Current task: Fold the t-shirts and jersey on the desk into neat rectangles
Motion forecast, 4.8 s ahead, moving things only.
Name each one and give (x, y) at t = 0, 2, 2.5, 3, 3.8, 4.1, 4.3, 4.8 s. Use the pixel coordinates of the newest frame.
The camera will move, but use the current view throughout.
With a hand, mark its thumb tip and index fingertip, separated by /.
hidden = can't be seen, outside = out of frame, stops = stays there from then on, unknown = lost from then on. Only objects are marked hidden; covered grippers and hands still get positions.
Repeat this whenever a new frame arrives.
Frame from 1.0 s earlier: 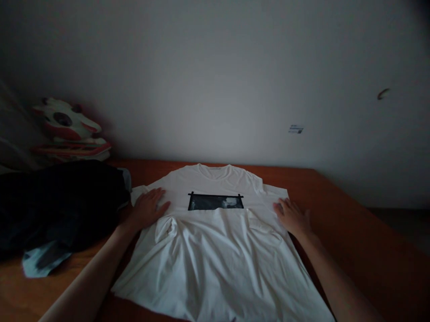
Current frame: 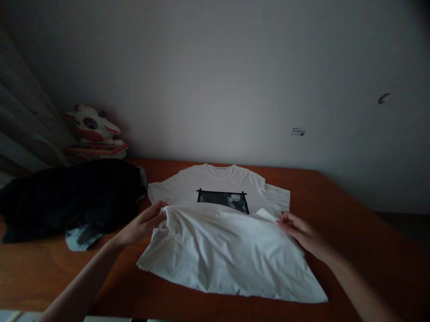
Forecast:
left hand: (168, 214)/(170, 215) (166, 190)/(166, 186) (161, 190)/(159, 192) (190, 207)/(198, 202) (183, 210)/(186, 199) (178, 212)/(182, 201) (178, 209)/(182, 202) (187, 213)/(190, 210)
right hand: (277, 223)/(281, 229) (274, 198)/(279, 197) (199, 210)/(199, 202) (203, 198)/(204, 190) (209, 205)/(208, 195) (205, 199)/(210, 199) (205, 198)/(207, 199) (215, 191)/(215, 189)

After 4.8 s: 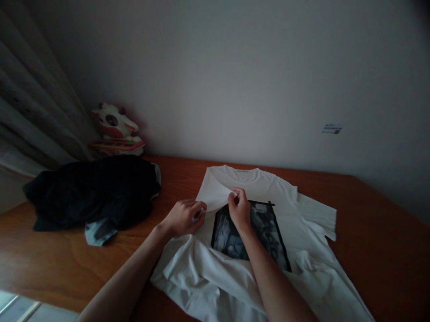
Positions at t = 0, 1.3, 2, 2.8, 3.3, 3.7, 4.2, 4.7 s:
white t-shirt with dark print: (249, 238) (249, 240) (248, 236) (230, 234) stops
left hand: (201, 215)/(205, 212) (203, 214)/(209, 203) unknown
right hand: (232, 194)/(231, 191) (234, 201)/(231, 197) (205, 209)/(212, 201) (294, 199)/(292, 196) (301, 205)/(310, 205) (303, 203)/(305, 203) (276, 200)/(279, 189) (279, 209)/(275, 205)

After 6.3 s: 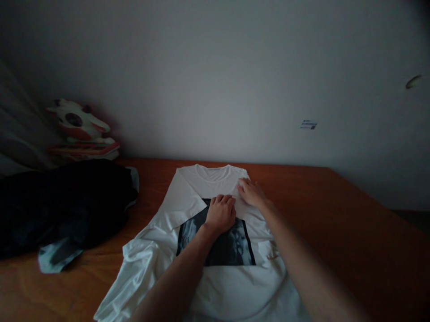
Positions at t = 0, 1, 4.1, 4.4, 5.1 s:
white t-shirt with dark print: (214, 240) (216, 241) (214, 239) (215, 238) (214, 228)
left hand: (233, 207)/(236, 202) (197, 192)/(190, 182) (105, 269)/(108, 263) (124, 228)/(122, 224) (114, 249)/(117, 241)
right hand: (239, 186)/(238, 180) (237, 205)/(243, 193) (311, 268)/(295, 252) (298, 243)/(289, 228) (310, 252)/(315, 255)

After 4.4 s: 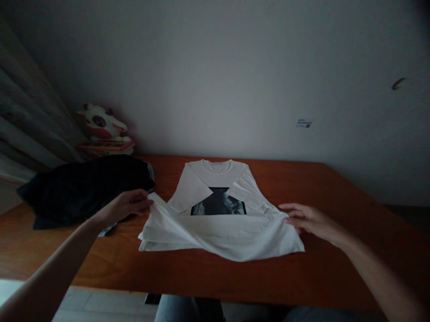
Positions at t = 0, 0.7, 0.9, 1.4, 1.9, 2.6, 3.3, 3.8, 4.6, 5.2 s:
white t-shirt with dark print: (219, 215) (218, 209) (219, 209) (219, 211) (223, 237) (222, 233) (225, 221) (226, 217) stops
left hand: (151, 204)/(146, 203) (141, 221)/(142, 217) (140, 222)/(140, 216) (154, 235)/(157, 230) unknown
right hand: (284, 216)/(279, 209) (294, 224)/(299, 227) (295, 219)/(299, 222) (281, 236)/(276, 232) (295, 268)/(295, 271) (272, 193)/(275, 191) (274, 179)/(268, 176) (257, 177)/(259, 168) (250, 187)/(253, 180) (250, 221)/(251, 205)

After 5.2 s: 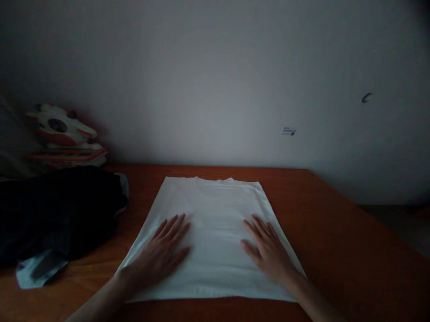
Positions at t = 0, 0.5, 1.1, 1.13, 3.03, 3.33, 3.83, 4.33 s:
white t-shirt with dark print: (214, 237) (214, 237) (213, 240) (212, 239) (326, 229) (333, 232) (310, 221) (310, 221)
left hand: (185, 249)/(192, 224) (156, 246)/(165, 228) (134, 219)/(137, 221) (135, 220)/(137, 221) (206, 226)/(203, 226) (206, 221)/(202, 223) (188, 198)/(187, 202) (157, 211)/(154, 204)
right hand: (241, 241)/(242, 221) (249, 255)/(246, 232) (202, 248)/(194, 218) (203, 247)/(195, 217) (288, 197)/(300, 193) (275, 195)/(277, 193) (223, 208)/(227, 213) (226, 210)/(230, 216)

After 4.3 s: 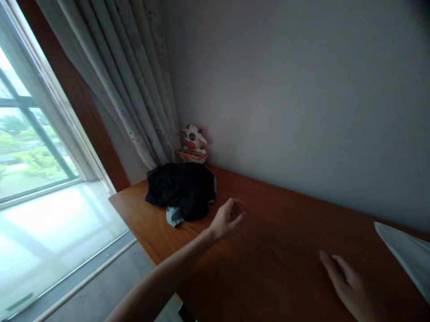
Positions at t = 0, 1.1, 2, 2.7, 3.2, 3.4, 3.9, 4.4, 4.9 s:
black t-shirt: (180, 183) (195, 157) (297, 237) (287, 243) (290, 237) (291, 239) (283, 259) (286, 272) (277, 272)
left hand: (245, 212)/(242, 205) (229, 142)/(233, 151) (267, 227)/(263, 210) (285, 277)/(301, 268) (255, 229)/(270, 226) (262, 235)/(272, 225) (271, 238)/(271, 227) (280, 241)/(277, 240) (259, 215)/(251, 212)
right hand: (320, 253)/(322, 264) (323, 254)/(325, 251) (398, 272)/(404, 268) (328, 270)/(330, 269) (328, 262)/(331, 261) (324, 261)/(324, 251) (322, 258)/(315, 253) (317, 258)/(310, 253) (322, 253)/(323, 255)

